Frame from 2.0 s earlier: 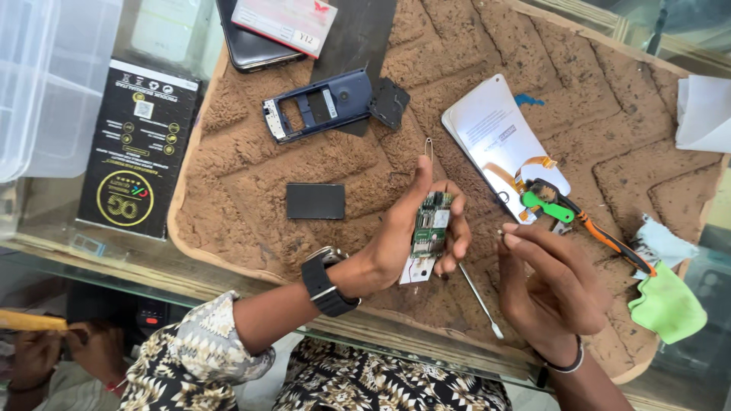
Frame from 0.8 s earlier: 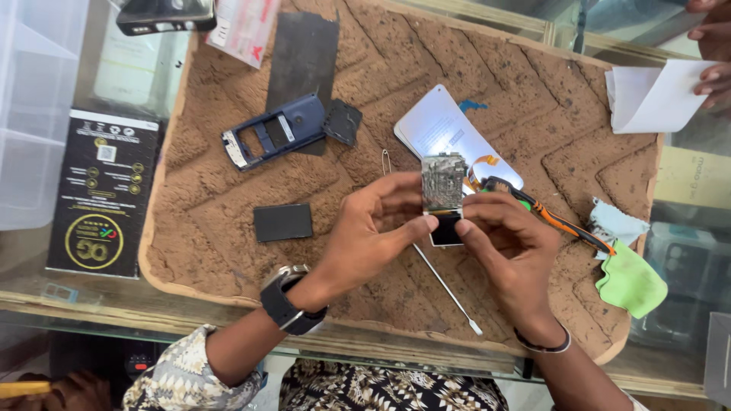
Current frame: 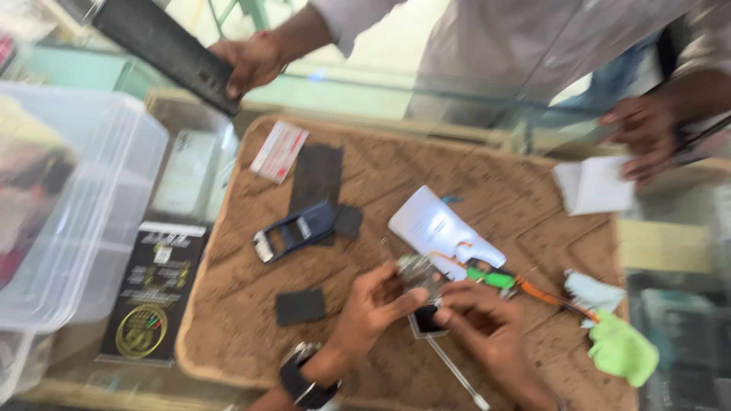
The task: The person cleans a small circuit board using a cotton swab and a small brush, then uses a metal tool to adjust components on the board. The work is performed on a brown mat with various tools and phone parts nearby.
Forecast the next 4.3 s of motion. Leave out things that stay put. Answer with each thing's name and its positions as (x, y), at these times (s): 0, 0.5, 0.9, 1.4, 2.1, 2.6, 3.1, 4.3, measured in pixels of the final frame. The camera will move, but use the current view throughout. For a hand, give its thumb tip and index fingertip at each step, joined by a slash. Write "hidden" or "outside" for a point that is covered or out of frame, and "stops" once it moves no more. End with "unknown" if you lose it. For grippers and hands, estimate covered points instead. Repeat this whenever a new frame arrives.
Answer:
green phone circuit board: (423, 292) (399, 312) (420, 331) (421, 326) (444, 322) (430, 303) (427, 303) (358, 245)
small black adhesive pad: hidden hidden hidden hidden hidden (461, 286) (458, 278) (399, 298)
left hand: (420, 292)/(426, 277) (403, 274)/(424, 297) (431, 313)/(437, 340) (428, 305)/(439, 331) (441, 311)/(456, 323) (413, 273)/(459, 311) (408, 274)/(458, 312) (327, 236)/(385, 234)
right hand: (441, 317)/(439, 307) (462, 312)/(457, 300) (449, 320)/(445, 308) (451, 328)/(448, 310) (468, 314)/(471, 297) (472, 298)/(478, 280) (471, 289)/(470, 276) (390, 331)/(404, 306)

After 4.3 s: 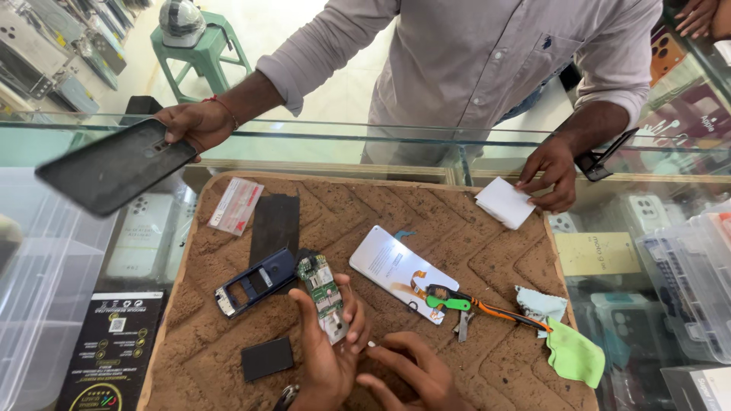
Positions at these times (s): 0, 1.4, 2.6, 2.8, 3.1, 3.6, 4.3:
green phone circuit board: (324, 298) (351, 289) (361, 292) (362, 293) (370, 296) (416, 321) (418, 323)
small black adhesive pad: (370, 345) (374, 332) hidden hidden hidden (436, 298) (439, 299)
left hand: (293, 294)/(348, 284) (335, 283)/(375, 269) (353, 286)/(384, 273) (354, 286)/(383, 273) (362, 287)/(394, 283) (415, 318)/(439, 321) (421, 326)/(435, 335)
right hand: (365, 380)/(375, 352) (385, 343)/(390, 329) (397, 341)/(397, 333) (406, 331)/(404, 322) (428, 317)/(429, 302) (441, 300)/(443, 286) (439, 301)/(439, 285)

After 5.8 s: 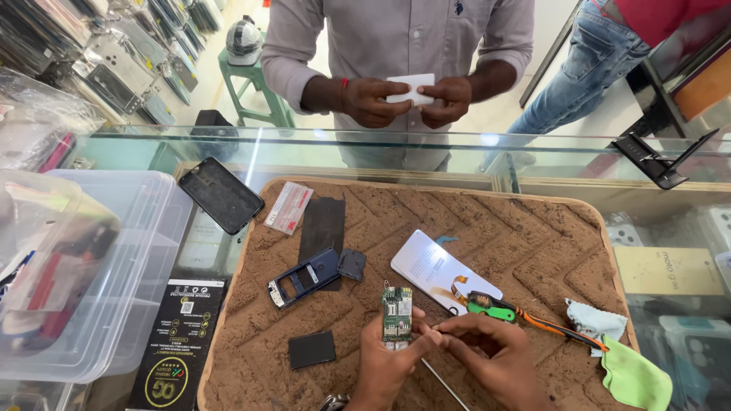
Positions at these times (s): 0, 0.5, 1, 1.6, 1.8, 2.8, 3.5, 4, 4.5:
green phone circuit board: (397, 319) (401, 321) (397, 306) (399, 304) (397, 305) (413, 313) stops
small black adhesive pad: (436, 329) (438, 332) (435, 328) (432, 323) (434, 326) (446, 344) (454, 342) (456, 342) (445, 335)
left hand: (436, 335)/(424, 318) (434, 337)/(427, 325) (428, 328)/(424, 313) (427, 324)/(426, 310) (426, 325)/(423, 308) (432, 345)/(434, 333) (437, 346)/(428, 336) (437, 343)/(421, 344) (435, 338)/(430, 331)
right hand: (448, 344)/(445, 330) (445, 345)/(446, 337) (444, 341)/(442, 318) (441, 337)/(437, 318) (439, 339)/(434, 320) (458, 338)/(460, 333) (464, 336)/(474, 330) (470, 331)/(477, 334) (455, 334)/(464, 323)

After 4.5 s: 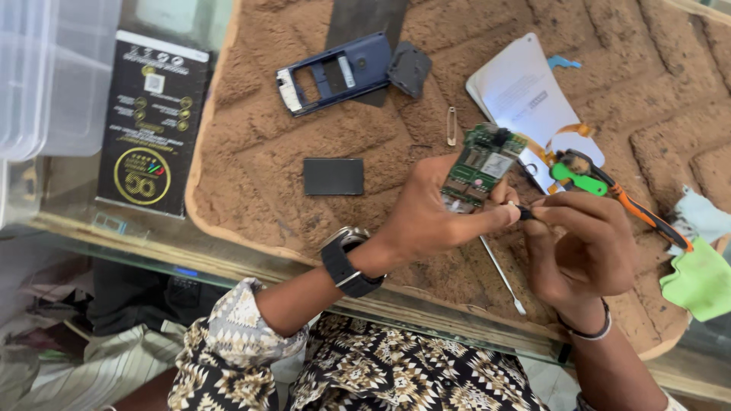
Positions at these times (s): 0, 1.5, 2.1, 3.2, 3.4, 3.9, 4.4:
green phone circuit board: (480, 171) (497, 194) (500, 213) (492, 182) stops
small black adhesive pad: (524, 212) (505, 238) (501, 271) (526, 230) (524, 230) (528, 231) (526, 224)
left hand: (513, 215)/(505, 203) (500, 241)/(492, 228) (496, 270)/(492, 251) (517, 235)/(504, 221) (512, 233)/(503, 214) (512, 228)/(504, 216) (516, 235)/(508, 209)
right hand: (536, 212)/(561, 203) (512, 249)/(512, 232) (513, 273)/(501, 262) (536, 232)/(544, 223) (533, 231)/(547, 222) (535, 231)/(546, 217) (538, 227)/(552, 203)

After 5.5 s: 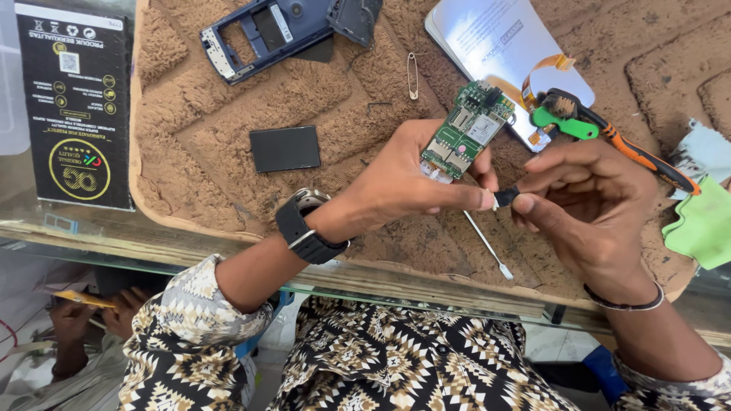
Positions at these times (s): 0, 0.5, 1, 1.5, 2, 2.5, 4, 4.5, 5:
green phone circuit board: (464, 134) (463, 142) (479, 163) (471, 147) (483, 171) (448, 136) (480, 158) (471, 158) (480, 171)
small black adhesive pad: (505, 196) (500, 188) (487, 202) (506, 212) (511, 222) (518, 195) hidden hidden hidden
left hand: (486, 204)/(483, 173) (487, 196)/(478, 172) (490, 210)/(481, 188) (494, 221)/(478, 194) (492, 241)/(466, 224) (474, 206)/(459, 184) (480, 223)/(483, 189) (468, 226)/(469, 196) (469, 236)/(466, 206)
right hand: (525, 196)/(537, 166) (519, 199)/(527, 167) (495, 218)/(500, 210) (524, 211)/(520, 214) (543, 206)/(536, 215) (525, 200)/(526, 189) (488, 213)/(490, 205) (491, 223)/(488, 206) (493, 231)/(492, 224)

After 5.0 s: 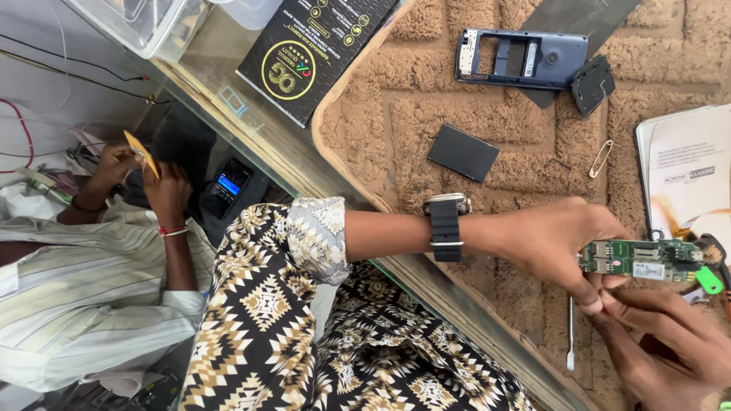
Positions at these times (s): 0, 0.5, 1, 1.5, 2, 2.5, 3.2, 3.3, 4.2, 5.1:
green phone circuit board: (634, 259) (631, 264) (633, 257) (626, 262) (625, 216) (623, 210) (622, 211) (624, 209) (630, 201) (624, 220)
left hand: (587, 306)/(598, 280) (580, 308)/(610, 280) (580, 299)/(607, 271) (577, 303)/(593, 280) (656, 182)/(642, 244) (657, 177)/(646, 235) (666, 187)/(635, 236) (659, 184)/(636, 234) (644, 156)/(643, 228) (633, 201)/(652, 235)
right hand: (593, 315)/(601, 309) (599, 316)/(605, 305) (596, 308)/(609, 290) (589, 310)/(598, 297) (635, 289)/(651, 286) (621, 290)/(637, 282) (664, 272)/(671, 273) (684, 262)/(711, 261) (709, 214)/outside (620, 216)/(626, 209)

